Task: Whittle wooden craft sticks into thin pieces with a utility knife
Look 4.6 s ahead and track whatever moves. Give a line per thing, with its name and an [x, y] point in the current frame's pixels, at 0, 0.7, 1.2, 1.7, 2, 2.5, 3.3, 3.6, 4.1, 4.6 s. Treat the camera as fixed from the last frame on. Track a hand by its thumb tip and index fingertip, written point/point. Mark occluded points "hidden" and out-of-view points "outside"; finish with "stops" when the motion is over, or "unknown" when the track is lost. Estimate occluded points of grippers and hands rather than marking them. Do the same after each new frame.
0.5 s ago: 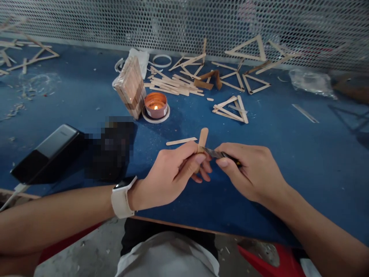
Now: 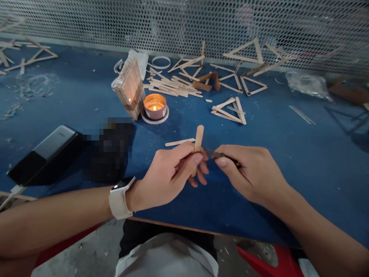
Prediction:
yellow and black utility knife: [226, 158] [224, 160] [219, 166] [224, 160] [223, 158] [224, 158] [224, 158] [224, 159] [222, 165] [225, 159]
wooden craft stick: [197, 149] [200, 148] [208, 156] [198, 146] [196, 145] [196, 147] [199, 145] [200, 146] [200, 146] [197, 145]
left hand: [203, 157]/[207, 162] [205, 158]/[203, 171] [208, 165]/[209, 178] [204, 155]/[206, 163] [203, 154]/[206, 161] [203, 155]/[206, 160] [202, 154]/[201, 167] [203, 156]/[202, 168] [205, 157]/[206, 166] [204, 154]/[204, 162]
right hand: [214, 157]/[221, 169] [211, 158]/[219, 171] [208, 164]/[212, 175] [212, 158]/[220, 172] [213, 157]/[224, 172] [212, 157]/[223, 171] [212, 157]/[224, 172] [212, 158]/[223, 172] [209, 163]/[213, 174] [212, 157]/[225, 173]

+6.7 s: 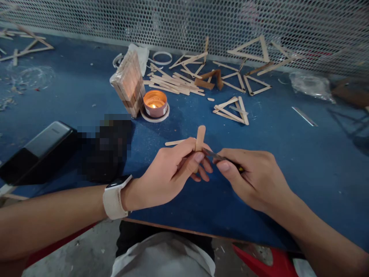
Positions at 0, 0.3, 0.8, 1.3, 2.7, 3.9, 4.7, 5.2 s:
yellow and black utility knife: [229, 162] [229, 161] [230, 160] [230, 161] [226, 162] [226, 163] [219, 159] [218, 167]
wooden craft stick: [199, 146] [199, 146] [200, 145] [200, 145] [196, 144] [198, 145] [195, 143] [208, 156]
left hand: [206, 154]/[211, 158] [207, 154]/[208, 163] [206, 155]/[207, 161] [206, 154]/[209, 161] [207, 152]/[200, 166] [208, 154]/[200, 170] [201, 151]/[201, 163] [215, 168]/[204, 182]
right hand: [215, 160]/[222, 174] [216, 159]/[225, 174] [216, 158]/[225, 173] [217, 158]/[224, 174] [211, 161]/[222, 174] [212, 161]/[225, 175] [205, 156]/[220, 169] [203, 164]/[211, 173]

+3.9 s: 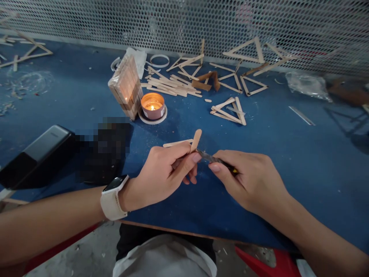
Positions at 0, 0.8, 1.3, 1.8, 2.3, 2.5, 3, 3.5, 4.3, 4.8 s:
yellow and black utility knife: [223, 164] [216, 160] [215, 168] [220, 167] [219, 170] [221, 171] [224, 170] [221, 169] [238, 155] [238, 158]
wooden craft stick: [194, 146] [192, 144] [205, 157] [196, 150] [199, 151] [202, 153] [203, 151] [204, 151] [209, 178] [222, 200]
left hand: [204, 155]/[197, 171] [198, 152]/[198, 164] [213, 169]/[201, 183] [196, 162]/[198, 176] [192, 164]/[192, 180] [191, 164]/[191, 179] [194, 165]/[193, 180] [194, 164]/[192, 178] [212, 182]/[205, 189] [218, 201]/[213, 196]
right hand: [209, 162]/[223, 176] [202, 157]/[218, 169] [200, 165]/[209, 174] [204, 165]/[216, 174] [201, 168]/[222, 183] [201, 168]/[224, 185] [202, 167]/[226, 183] [202, 167]/[223, 183] [219, 153]/[220, 157] [216, 154]/[219, 155]

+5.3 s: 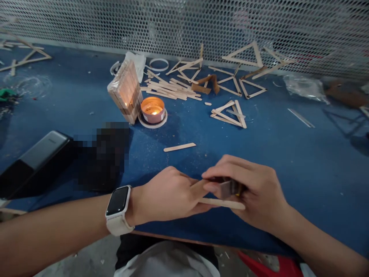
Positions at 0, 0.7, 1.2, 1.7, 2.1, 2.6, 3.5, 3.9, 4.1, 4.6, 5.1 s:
yellow and black utility knife: [232, 187] [250, 166] [257, 164] [256, 169] [237, 171] [223, 170] [236, 180] [225, 180] [224, 179] stops
wooden craft stick: [216, 202] [200, 168] [189, 154] [191, 148] [194, 145] [198, 150] [203, 158] stops
left hand: [215, 201]/[209, 189] [213, 176]/[211, 189] [211, 161]/[229, 172] [201, 149]/[196, 170] [201, 155]/[205, 171] [201, 165]/[201, 172] [201, 163]/[200, 175] [198, 166]/[203, 169] [196, 164]/[203, 166] [194, 165]/[201, 167] [195, 163]/[200, 165]
right hand: [208, 180]/[208, 178] [218, 159]/[221, 156] [223, 157]/[226, 156] [226, 163]/[250, 155] [216, 162]/[215, 156] [211, 170]/[207, 148] [233, 163]/[223, 173] [212, 168]/[207, 171] [213, 168]/[207, 175] [209, 170]/[204, 175] [211, 170]/[204, 174]

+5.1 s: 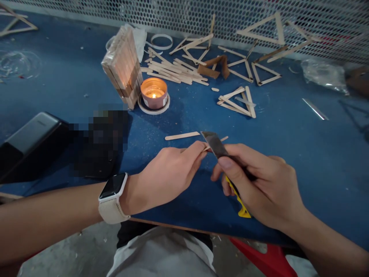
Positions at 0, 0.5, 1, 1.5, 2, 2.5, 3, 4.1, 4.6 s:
yellow and black utility knife: [231, 168] [229, 166] [231, 165] [232, 165] [238, 168] [227, 170] [228, 183] [224, 172] [249, 182]
wooden craft stick: [208, 148] [207, 149] [206, 148] [205, 149] [208, 145] [215, 148] [217, 150] [208, 140] [204, 134]
left hand: [199, 152]/[204, 154] [199, 153]/[201, 158] [200, 154]/[204, 160] [201, 153]/[202, 164] [204, 152]/[208, 159] [201, 156]/[209, 161] [200, 158]/[216, 157] [206, 150]/[213, 159] [204, 140]/[203, 154]
right hand: [218, 159]/[210, 163] [215, 159]/[210, 161] [216, 160]/[209, 160] [219, 160]/[207, 160] [224, 165]/[221, 161] [206, 165]/[208, 174] [207, 168]/[205, 187] [205, 176]/[221, 185] [232, 154]/[210, 176]

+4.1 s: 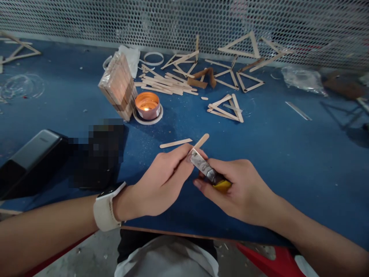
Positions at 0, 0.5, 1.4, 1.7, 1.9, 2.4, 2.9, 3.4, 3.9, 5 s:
yellow and black utility knife: [213, 175] [233, 183] [230, 180] [221, 179] [223, 180] [222, 179] [224, 183] [222, 181] [228, 167] [217, 161]
wooden craft stick: [197, 147] [192, 142] [191, 143] [197, 152] [199, 156] [199, 158] [200, 182] [199, 170] [193, 156] [197, 155]
left hand: [194, 157]/[202, 164] [192, 147]/[193, 160] [193, 149]/[191, 162] [197, 156]/[199, 170] [203, 162]/[196, 177] [202, 166]/[200, 177] [212, 184]/[195, 191] [205, 169]/[202, 181] [199, 157]/[199, 169] [200, 160]/[203, 169]
right hand: [196, 181]/[212, 188] [216, 159]/[200, 180] [210, 161]/[217, 174] [210, 161]/[210, 176] [211, 160]/[205, 164] [210, 166]/[205, 174] [214, 167]/[208, 176] [211, 167]/[206, 176] [224, 168]/[207, 148] [211, 162]/[203, 152]

